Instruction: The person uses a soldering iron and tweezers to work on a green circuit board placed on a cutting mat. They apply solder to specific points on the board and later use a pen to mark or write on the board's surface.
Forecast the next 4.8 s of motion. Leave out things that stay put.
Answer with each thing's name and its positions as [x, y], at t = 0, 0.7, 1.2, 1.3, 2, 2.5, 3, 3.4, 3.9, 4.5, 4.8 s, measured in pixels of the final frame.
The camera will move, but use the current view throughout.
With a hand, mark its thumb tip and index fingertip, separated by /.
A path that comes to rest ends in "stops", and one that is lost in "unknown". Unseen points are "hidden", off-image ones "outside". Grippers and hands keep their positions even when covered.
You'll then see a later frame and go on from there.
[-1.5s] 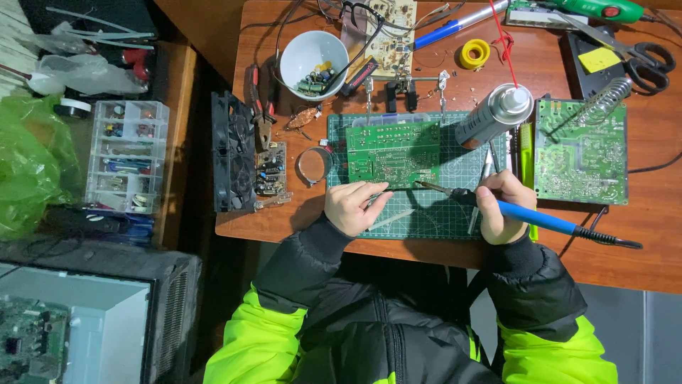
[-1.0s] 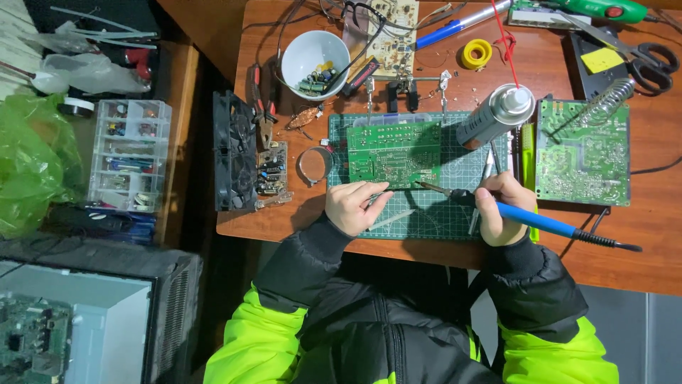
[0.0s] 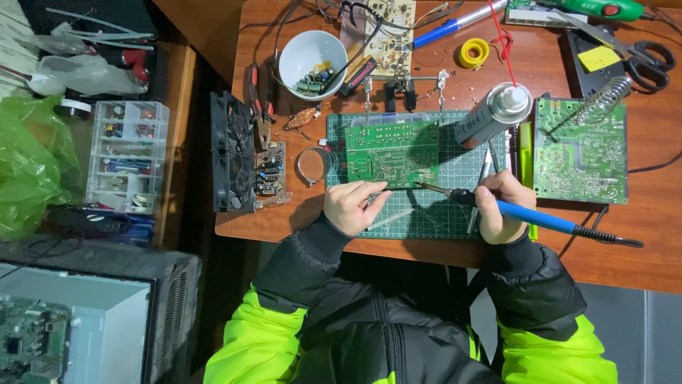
blue soldering iron: [524, 214] [526, 214] [524, 214] [526, 213] [532, 215] [531, 215] [534, 216] [536, 218] [522, 216] [515, 221] [512, 225]
black tweezers: [386, 190] [386, 190] [386, 190] [386, 190] [385, 190] [385, 190] [383, 189] [377, 175] [374, 165] [382, 166] [383, 168]
left hand: [387, 192]/[387, 187] [387, 191]/[386, 187] [387, 191]/[386, 188] [387, 191]/[386, 187] [386, 191]/[385, 188] [386, 191]/[385, 188] [386, 190]/[384, 186] [386, 174]/[386, 168] [379, 166]/[378, 162] [378, 170]/[378, 168] [379, 171]/[380, 169]
right hand: [484, 182]/[480, 197] [487, 181]/[482, 196] [485, 180]/[481, 194] [486, 180]/[481, 195] [492, 180]/[487, 194] [490, 181]/[486, 195] [493, 182]/[487, 195] [515, 190]/[491, 193] [483, 190]/[490, 180] [477, 196]/[482, 192] [470, 201]/[477, 199]

